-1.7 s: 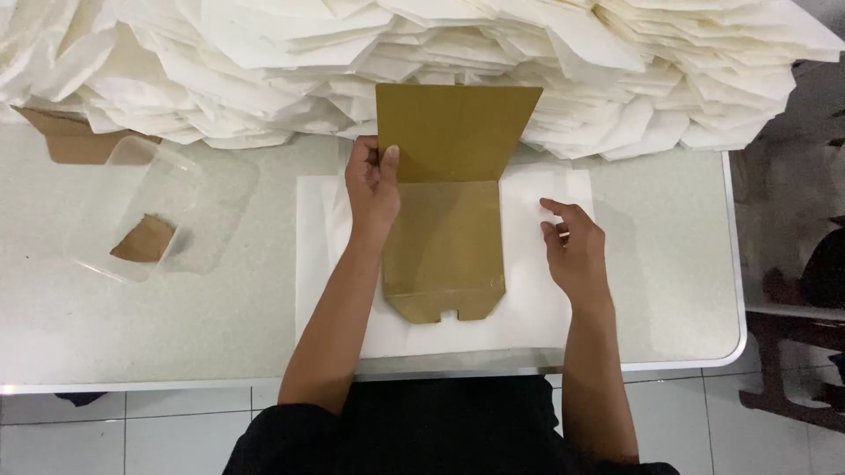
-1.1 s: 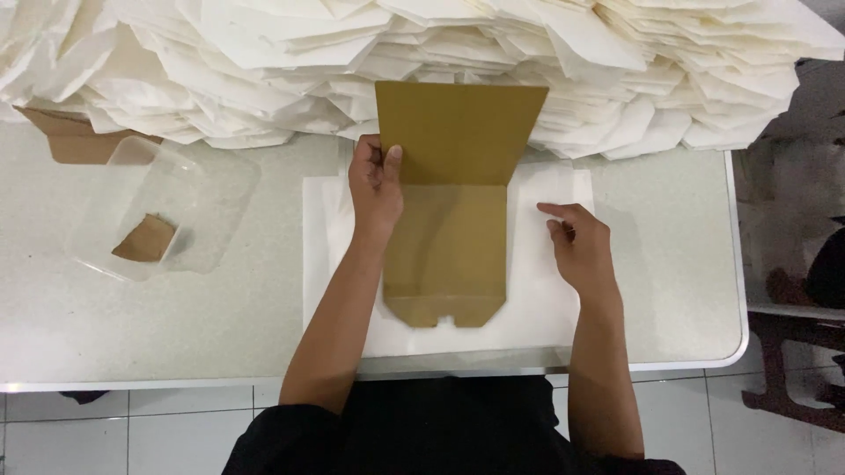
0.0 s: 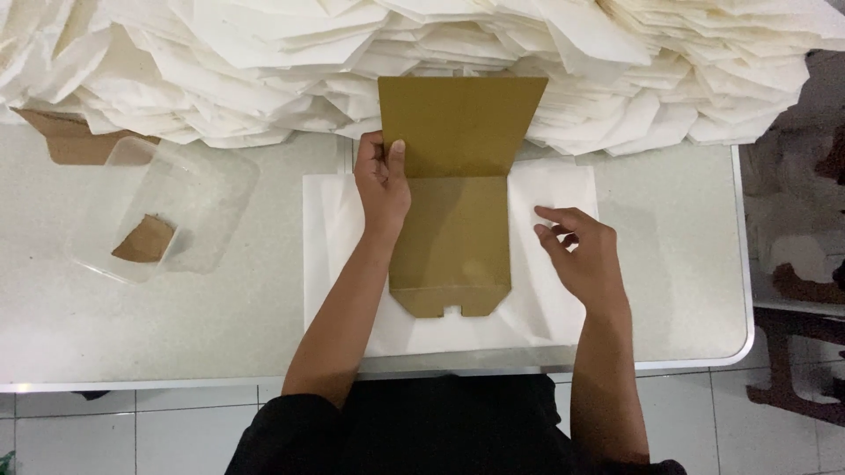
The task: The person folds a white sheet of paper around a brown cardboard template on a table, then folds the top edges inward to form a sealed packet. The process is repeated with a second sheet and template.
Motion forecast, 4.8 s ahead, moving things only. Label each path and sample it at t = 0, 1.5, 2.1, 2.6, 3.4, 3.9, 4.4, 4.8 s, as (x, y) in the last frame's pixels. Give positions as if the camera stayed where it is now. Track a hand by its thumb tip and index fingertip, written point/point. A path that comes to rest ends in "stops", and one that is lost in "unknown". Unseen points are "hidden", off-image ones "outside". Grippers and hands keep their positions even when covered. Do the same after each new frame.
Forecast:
brown cardboard template: (454, 189) (446, 170) stops
left hand: (395, 142)/(399, 143) (430, 248)/(436, 208) (471, 234)/(469, 199) stops
right hand: (537, 227)/(534, 212) (464, 237)/(469, 203) (516, 242)/(524, 224) (516, 194)/(522, 178) (518, 188)/(522, 177) (519, 227)/(527, 216) (521, 243)/(527, 235) (522, 218)/(527, 208)

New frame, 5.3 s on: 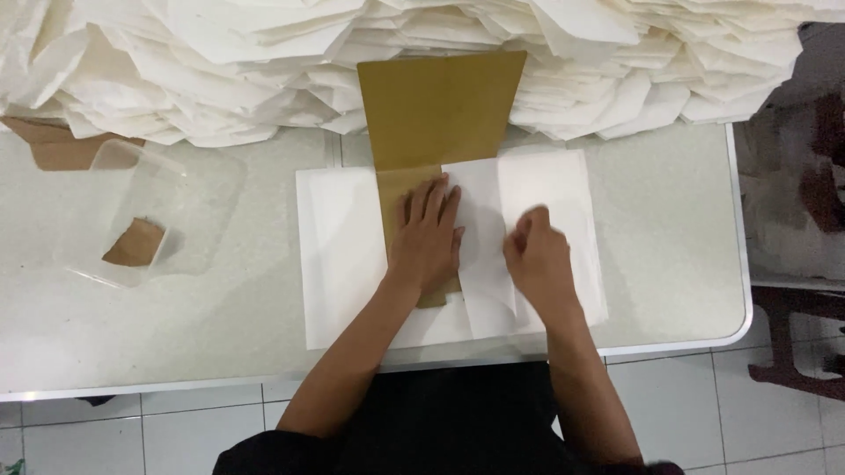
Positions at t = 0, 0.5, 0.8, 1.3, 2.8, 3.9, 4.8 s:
left hand: (460, 227)/(457, 193) (459, 225)/(458, 190) (458, 228)/(457, 192) (361, 210)/(338, 181) (337, 251)/(293, 224) (330, 261)/(320, 256) (390, 235)/(384, 248)
right hand: (513, 241)/(521, 232) (501, 190)/(510, 177) (479, 169)/(488, 161) stops

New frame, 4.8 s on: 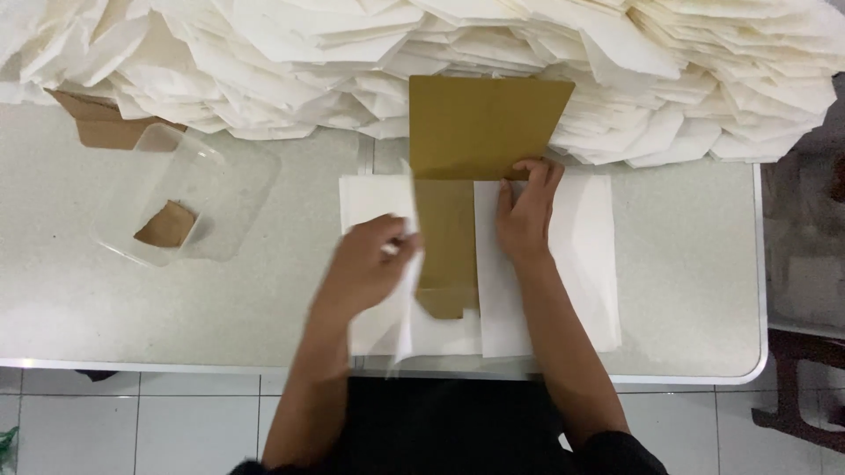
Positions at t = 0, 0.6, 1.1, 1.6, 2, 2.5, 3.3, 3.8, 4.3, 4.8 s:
left hand: (417, 239)/(408, 251) (479, 234)/(481, 242) (480, 263)/(491, 248) (407, 196)/(409, 201) (405, 244)/(405, 249) (407, 200)/(404, 200) (406, 234)/(404, 229) (408, 204)/(404, 201) (405, 283)/(401, 283) (411, 211)/(404, 203)
right hand: (508, 181)/(516, 171) (512, 182)/(522, 170) (489, 192)/(520, 175) (489, 192)/(520, 177) (488, 190)/(523, 172) (487, 192)/(523, 173) (490, 188)/(525, 171) stops

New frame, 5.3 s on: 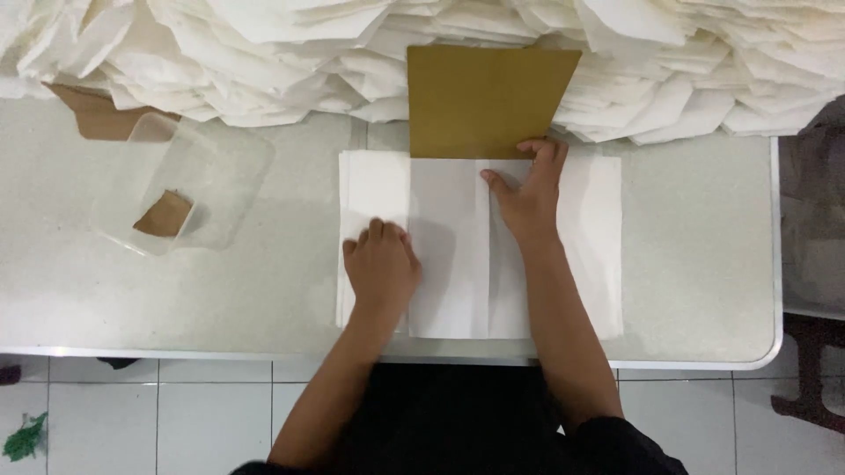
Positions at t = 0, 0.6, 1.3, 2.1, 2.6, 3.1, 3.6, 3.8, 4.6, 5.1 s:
brown cardboard template: (481, 116) (483, 125) (470, 193) (471, 199) (460, 207) (463, 269) (455, 300) stops
white paper sheet: (471, 248) (470, 248) (468, 268) (464, 282) (494, 309) (577, 199) (457, 207) (458, 205) (459, 195) (460, 209)
left hand: (404, 241)/(399, 242) (476, 246)/(488, 223) (476, 333)/(494, 320) (431, 258)/(439, 248) (409, 252)/(402, 251) (412, 280)/(424, 261) (387, 229)/(382, 222) (407, 229)/(399, 219) (419, 219)/(417, 195) (422, 226)/(431, 220)
right hand: (488, 167)/(522, 152) (519, 154)/(539, 151) (540, 245)/(540, 245) (517, 209)/(524, 206) (530, 212)/(540, 216) (426, 208)/(447, 193) (377, 292)/(386, 279) (439, 248)/(444, 239) (487, 204)/(498, 184) (493, 228)/(486, 221)

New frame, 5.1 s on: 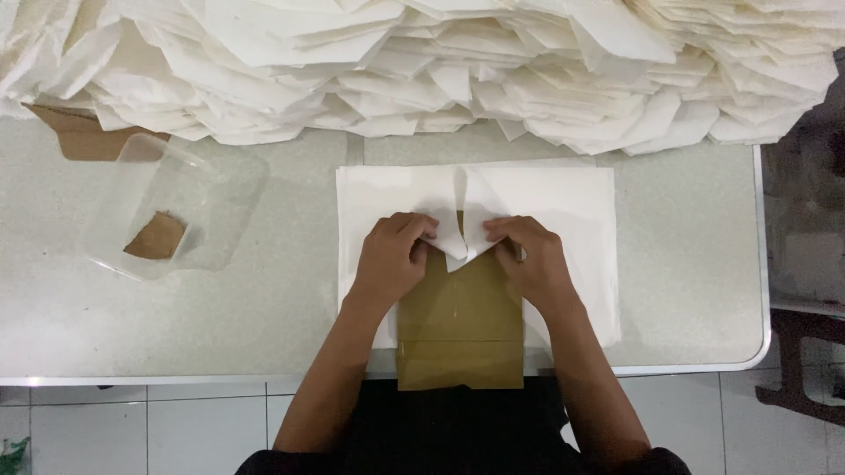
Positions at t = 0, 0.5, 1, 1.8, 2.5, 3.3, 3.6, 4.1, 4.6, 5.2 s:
left hand: (423, 242)/(432, 236) (433, 262)/(433, 269) (458, 299)/(447, 292) (446, 256)/(463, 217) (470, 236)/(485, 200) (470, 237)/(482, 199) (468, 239)/(482, 200) (467, 240)/(481, 201) (469, 241)/(481, 201) (479, 283)/(453, 223)
right hand: (494, 243)/(487, 237) (478, 266)/(472, 259) (463, 293)/(465, 289) (452, 293)/(449, 274) (455, 300)/(452, 288) (497, 252)/(510, 249) (487, 265)/(497, 260) (472, 279)/(486, 278) (501, 251)/(518, 244) (481, 217)/(466, 195)

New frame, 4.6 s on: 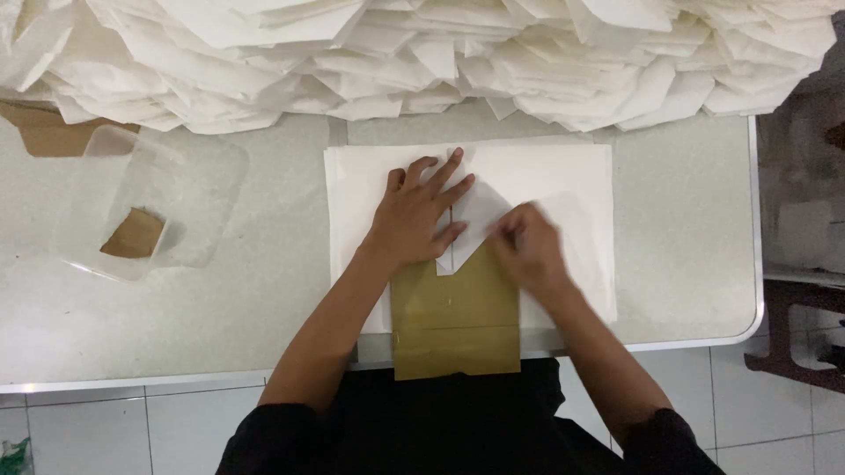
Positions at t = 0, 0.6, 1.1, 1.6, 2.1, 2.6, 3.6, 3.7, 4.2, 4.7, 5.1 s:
left hand: (460, 225)/(471, 183) (472, 267)/(443, 207) (396, 221)/(389, 225) (438, 254)/(432, 258) (449, 270)/(446, 267) (412, 248)/(414, 235) (444, 223)/(431, 213) (448, 220)/(448, 194) (447, 225)/(456, 201) (447, 224)/(456, 201) (429, 195)/(433, 179)
right hand: (493, 234)/(510, 226) (471, 200)/(455, 178) (445, 200)/(438, 183) (445, 201)/(438, 184) (444, 200)/(439, 183) (397, 202)/(425, 160) (487, 184)/(488, 173) (496, 194)/(498, 183) (464, 150)/(467, 138) (469, 158)/(470, 150) (476, 166)/(478, 158)

